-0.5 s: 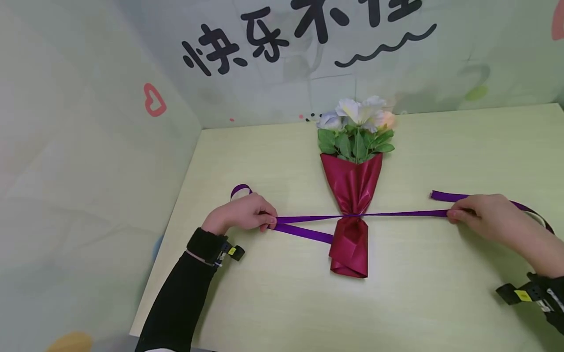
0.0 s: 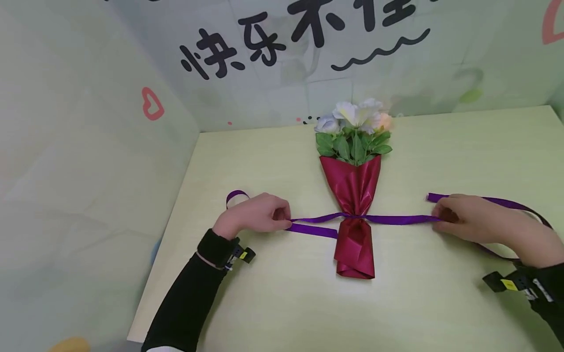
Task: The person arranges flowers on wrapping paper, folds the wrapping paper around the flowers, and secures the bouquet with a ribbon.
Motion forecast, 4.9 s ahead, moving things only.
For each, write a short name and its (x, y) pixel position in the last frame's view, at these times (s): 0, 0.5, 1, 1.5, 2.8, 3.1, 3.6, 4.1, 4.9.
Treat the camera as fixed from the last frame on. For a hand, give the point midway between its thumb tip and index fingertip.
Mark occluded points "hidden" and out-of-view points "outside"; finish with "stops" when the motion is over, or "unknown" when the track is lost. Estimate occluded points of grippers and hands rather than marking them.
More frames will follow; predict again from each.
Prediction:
purple satin ribbon: (355, 217) (355, 217) (356, 217) (354, 217) (359, 218) (360, 217) (360, 217) (355, 188) (356, 190)
left hand: (285, 223) (316, 223) (311, 220) (307, 223) (295, 157) (309, 144) (331, 153) (341, 175) (348, 178)
right hand: (421, 224) (374, 222) (377, 221) (379, 221) (424, 194) (430, 177) (432, 156) (355, 159) (357, 178)

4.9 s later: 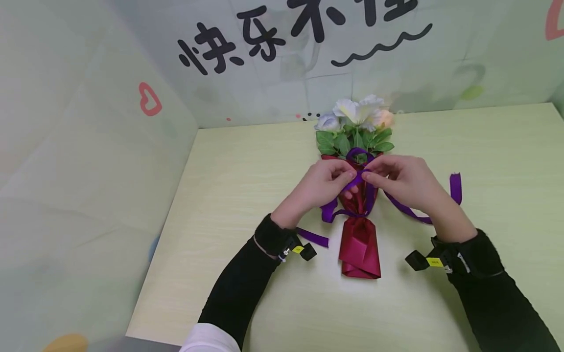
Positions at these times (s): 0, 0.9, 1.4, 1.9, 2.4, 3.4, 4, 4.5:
purple satin ribbon: (356, 188) (357, 188) (353, 200) (352, 205) (360, 192) (351, 208) (351, 208) (350, 214)
left hand: (348, 175) (330, 152) (260, 127) (294, 162) (374, 225) (350, 174) (346, 174) (337, 169)
right hand: (358, 175) (378, 168) (384, 168) (387, 162) (385, 161) (364, 193) (379, 201) (416, 183)

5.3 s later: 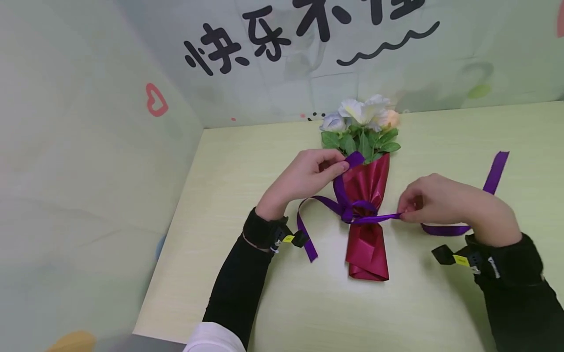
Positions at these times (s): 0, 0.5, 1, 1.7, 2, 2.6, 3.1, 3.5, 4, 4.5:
purple satin ribbon: (353, 214) (364, 215) (362, 217) (358, 212) (357, 210) (358, 207) (359, 204) stops
left hand: (340, 171) (342, 173) (345, 171) (345, 174) (346, 176) (349, 179) stops
right hand: (390, 219) (416, 224) (381, 233) (368, 217) (362, 210) (364, 208) (365, 202) (366, 206) (360, 191) (362, 199)

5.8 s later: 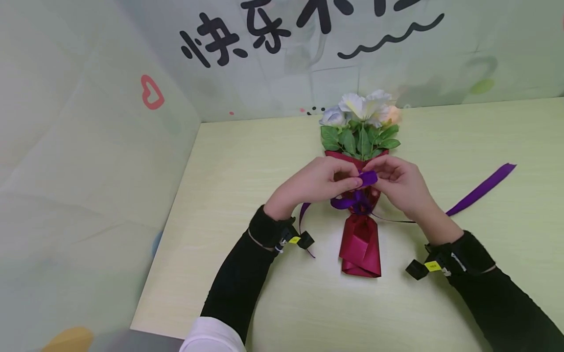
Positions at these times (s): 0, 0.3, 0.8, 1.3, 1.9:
left hand: (350, 186) (346, 193) (342, 193) (348, 182) (361, 185)
right hand: (359, 174) (358, 174) (356, 178) (358, 179) (377, 189)

